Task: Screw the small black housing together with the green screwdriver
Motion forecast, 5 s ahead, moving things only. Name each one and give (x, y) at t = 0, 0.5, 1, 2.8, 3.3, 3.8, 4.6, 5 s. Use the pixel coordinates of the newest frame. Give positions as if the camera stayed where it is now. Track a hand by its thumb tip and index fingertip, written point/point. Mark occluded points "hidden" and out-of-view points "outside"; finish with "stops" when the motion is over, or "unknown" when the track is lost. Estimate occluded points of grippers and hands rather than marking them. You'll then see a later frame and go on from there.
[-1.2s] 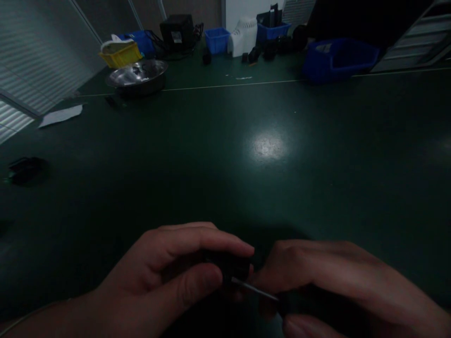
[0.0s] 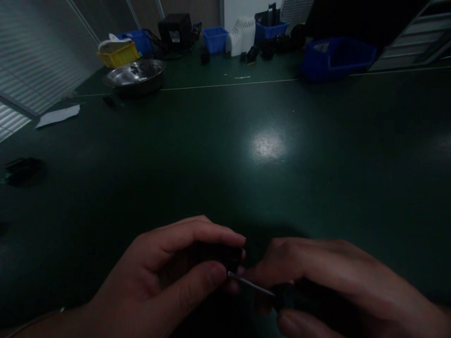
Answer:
green-handled screwdriver: (288, 300) (285, 291) (285, 295) hidden (293, 292) (285, 274) (289, 285) (291, 291)
small black housing: (220, 257) (217, 260) (218, 265) (225, 264) (221, 232) (218, 247) (217, 254) (214, 262)
small green circuit board: hidden hidden hidden hidden (217, 238) (225, 245) (224, 253) (222, 256)
left hand: (230, 265)/(247, 245) (231, 276)/(240, 250) (227, 278)/(246, 253) (237, 300)/(235, 252) (229, 257)/(239, 224) (213, 253)/(250, 225) (233, 270)/(255, 242) (233, 270)/(258, 251)

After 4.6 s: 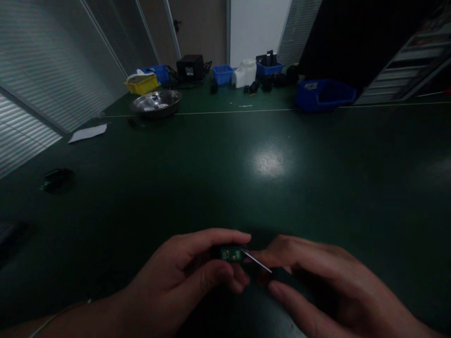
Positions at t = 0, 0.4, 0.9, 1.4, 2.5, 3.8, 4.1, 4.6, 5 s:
green-handled screwdriver: (281, 278) (282, 281) (286, 288) (308, 239) hidden (290, 322) outside (283, 328) (283, 310)
small black housing: (227, 253) (227, 254) (232, 266) (234, 265) (219, 300) (227, 289) (226, 290) (228, 293) (227, 297)
small green circuit board: (232, 254) (230, 255) (240, 214) (248, 181) hidden (234, 320) (234, 326) (234, 337) (231, 329)
left hand: (239, 265)/(255, 244) (241, 257)/(258, 249) (246, 273)/(265, 258) (242, 274)/(253, 259) (237, 336)/(253, 315) (242, 316)/(256, 304) (243, 313)/(254, 304) (244, 322)/(259, 305) (250, 334)/(260, 313)
right hand: (265, 285)/(246, 284) (270, 292)/(250, 292) (271, 298)/(253, 310) (284, 238)/(287, 243) outside (253, 311)/outside (259, 331)/outside (252, 321)/outside (249, 316)/(261, 336)

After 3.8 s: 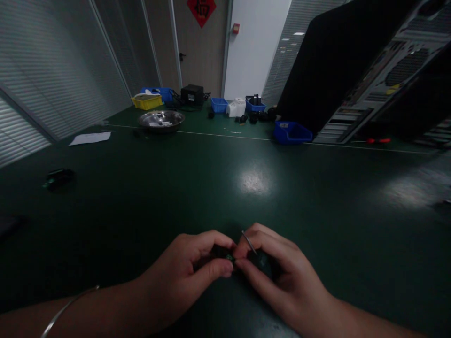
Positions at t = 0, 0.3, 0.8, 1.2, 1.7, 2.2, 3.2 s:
small black housing: (223, 254) (223, 254) (224, 256) (224, 257) (222, 239) (132, 159) (171, 174)
small green circuit board: (230, 258) (231, 260) (231, 264) (229, 262) (225, 242) hidden hidden
left hand: (233, 266)/(241, 263) (234, 265)/(240, 261) (235, 270)/(243, 261) (238, 272)/(244, 265) (223, 232)/(232, 233) (126, 145)/(130, 145) (171, 169)/(173, 163)
right hand: (240, 260)/(238, 272) (244, 268)/(239, 281) (239, 264)/(239, 275) (238, 263)/(244, 270) (237, 258)/(239, 260) (237, 260)/(237, 260) (239, 257)/(232, 234)

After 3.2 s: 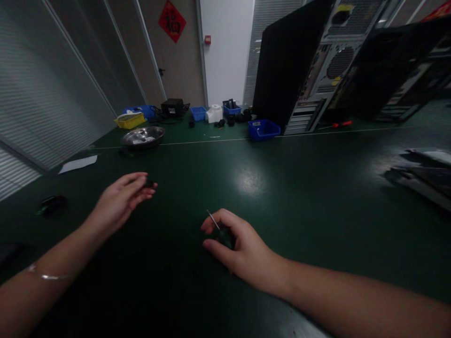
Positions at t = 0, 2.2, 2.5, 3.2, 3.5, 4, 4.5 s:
small black housing: (149, 184) hidden (196, 243) (192, 245) (195, 240) (199, 234) (197, 238)

